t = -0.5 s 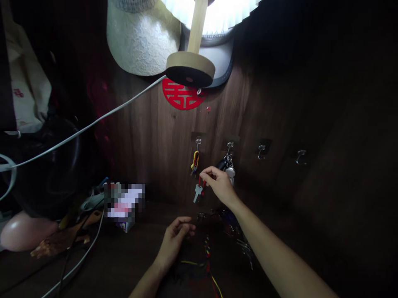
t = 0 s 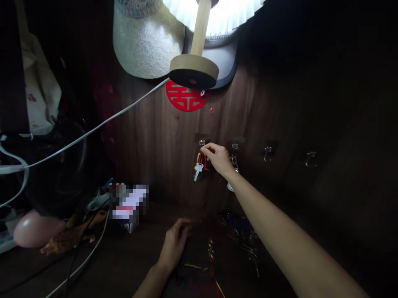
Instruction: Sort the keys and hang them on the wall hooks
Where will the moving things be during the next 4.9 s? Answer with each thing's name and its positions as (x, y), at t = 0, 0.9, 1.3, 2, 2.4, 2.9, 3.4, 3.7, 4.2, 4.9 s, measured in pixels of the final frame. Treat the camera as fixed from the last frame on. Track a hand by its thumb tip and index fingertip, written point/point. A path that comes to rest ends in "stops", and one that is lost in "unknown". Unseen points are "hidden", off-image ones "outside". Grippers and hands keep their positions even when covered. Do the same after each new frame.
keys on multicolored braided cord: (211, 250) (211, 250) (211, 250) (213, 250) (211, 243) (218, 232) (217, 231) (217, 231) stops
left hand: (189, 227)/(191, 224) (190, 227)/(190, 224) (190, 229)/(191, 226) (191, 234)/(195, 230) (201, 248)/(205, 247) (199, 233)/(204, 234) (202, 242)/(203, 227) (200, 236)/(201, 226) (202, 238)/(198, 226) (202, 235)/(198, 230)
right hand: (202, 148)/(202, 153) (212, 176)/(208, 168) (219, 208)/(214, 201) (211, 253)/(204, 246) (212, 246)/(207, 238) (217, 227)/(217, 224) (217, 228)/(217, 224) (215, 229)/(214, 226) stops

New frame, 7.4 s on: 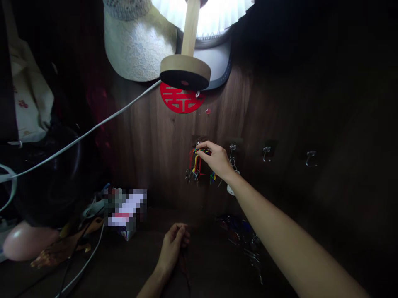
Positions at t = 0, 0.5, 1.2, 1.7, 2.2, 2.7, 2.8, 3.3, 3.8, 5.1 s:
keys on multicolored braided cord: (200, 155) (204, 159) (203, 171) stops
key on reddish-brown ribbon: (185, 267) (185, 267) (185, 267) (185, 267) (185, 267) (185, 267) (185, 267) (215, 247) (218, 242) (214, 164)
left hand: (186, 226)/(188, 228) (186, 225)/(188, 228) (186, 226)/(187, 228) (185, 226)/(186, 227) (171, 222)/(171, 218) (174, 241)/(186, 236) (182, 242)/(188, 241) (198, 246)/(196, 250) (201, 246)/(198, 232) (214, 153)/(211, 158)
right hand: (198, 151)/(196, 148) (209, 157)/(206, 156) (205, 182)/(206, 176) (210, 214)/(208, 205) (211, 238)/(206, 230) (209, 244)/(201, 244) (208, 244)/(200, 244) (199, 258)/(196, 248) (207, 243)/(204, 246) (212, 237)/(206, 234)

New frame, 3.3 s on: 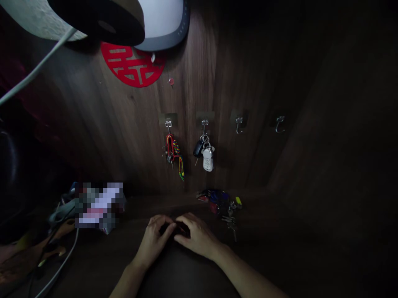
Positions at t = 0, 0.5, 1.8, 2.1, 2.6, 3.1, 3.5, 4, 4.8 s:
key on reddish-brown ribbon: (177, 228) (179, 222) (175, 143) (173, 142) (170, 148) stops
keys with red tag: hidden hidden hidden hidden hidden hidden hidden (204, 197) (181, 205)
bunch of silver keys: (231, 223) (231, 223) (231, 223) (231, 223) (231, 223) (231, 223) (231, 223) (225, 222) (215, 221)
left hand: (176, 225)/(175, 229) (177, 225)/(175, 213) (177, 130)/(177, 136) (173, 128)/(174, 133) (169, 136)/(167, 141) (168, 161)/(167, 162) (170, 191)/(169, 191) (169, 221)/(170, 220) (170, 223)/(175, 216)
right hand: (178, 235)/(174, 227) (183, 221)/(181, 224) (190, 213)/(184, 212) (191, 214)/(184, 212) (190, 215)/(183, 214) (190, 215)/(183, 214) (191, 215)/(184, 216) (209, 200)/(204, 199) (182, 234)/(174, 227)

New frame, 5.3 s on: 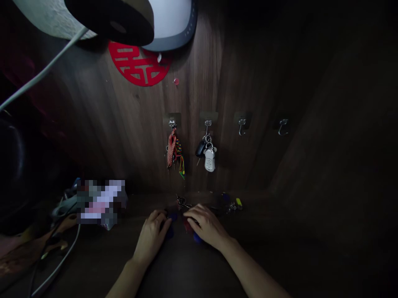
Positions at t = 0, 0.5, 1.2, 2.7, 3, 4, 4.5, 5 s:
blue key fob on ring: (225, 199) (225, 199) (227, 198) (223, 202) (230, 199) (292, 148) (291, 141) (286, 143)
blue-headed keys with blue tag: (170, 223) (165, 210) stops
small red key tag: (188, 226) (188, 224) (189, 225) (178, 218) (178, 218) (181, 219) stops
left hand: (169, 219)/(170, 224) (163, 218)/(166, 212) (183, 239)/(194, 226) (178, 229)/(179, 231) (178, 228)/(179, 230) unknown
right hand: (189, 218)/(182, 215) (199, 209)/(196, 206) (233, 197)/(228, 195) (224, 201)/(222, 201) (229, 196)/(229, 197) (294, 144)/(294, 144) (294, 136)/(295, 136) (286, 150)/(287, 146)

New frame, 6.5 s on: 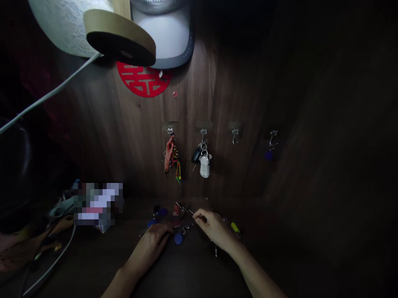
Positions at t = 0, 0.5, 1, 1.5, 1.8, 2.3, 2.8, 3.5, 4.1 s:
blue key fob with metal clasp: (179, 238) (182, 241) (185, 243) (187, 244) (188, 244) (187, 241) (185, 233) (185, 228) (181, 232)
blue-headed keys with blue tag: (157, 216) (157, 216) (156, 216) (148, 221) (152, 221) (147, 225) stops
small red key tag: (175, 226) (179, 229) (182, 231) (193, 228) (192, 228) hidden hidden hidden hidden
left hand: (169, 235)/(176, 235) (171, 239)/(179, 239) (149, 223)/(152, 214) (143, 217)/(140, 221) (154, 220)/(156, 216) (185, 252)/(188, 235) (181, 237)/(184, 232) (179, 239)/(181, 232) (174, 231)/(174, 233)
right hand: (197, 219)/(193, 220) (184, 230)/(177, 223) (187, 227)/(182, 230) (198, 220)/(195, 224) (202, 234)/(193, 233) (190, 231)/(189, 234) (186, 220)/(186, 225) (189, 216)/(193, 222) (186, 222)/(184, 223)

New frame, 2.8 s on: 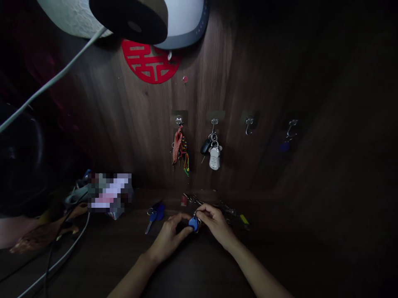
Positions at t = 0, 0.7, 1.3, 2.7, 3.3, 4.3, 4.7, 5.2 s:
blue key fob with metal clasp: (194, 223) (195, 219) (190, 222) (191, 226) (235, 205) (306, 150) (299, 153) (291, 154)
left hand: (191, 228)/(194, 223) (189, 229)/(191, 223) (184, 222)/(185, 223) (189, 222)/(195, 228) (191, 222)/(194, 224) stops
right hand: (196, 212)/(196, 216) (200, 208)/(203, 213) (196, 213)/(194, 214) (197, 208)/(198, 210) (232, 191)/(230, 192) (301, 135)/(302, 137) (294, 144)/(295, 146) (276, 166)/(277, 165)

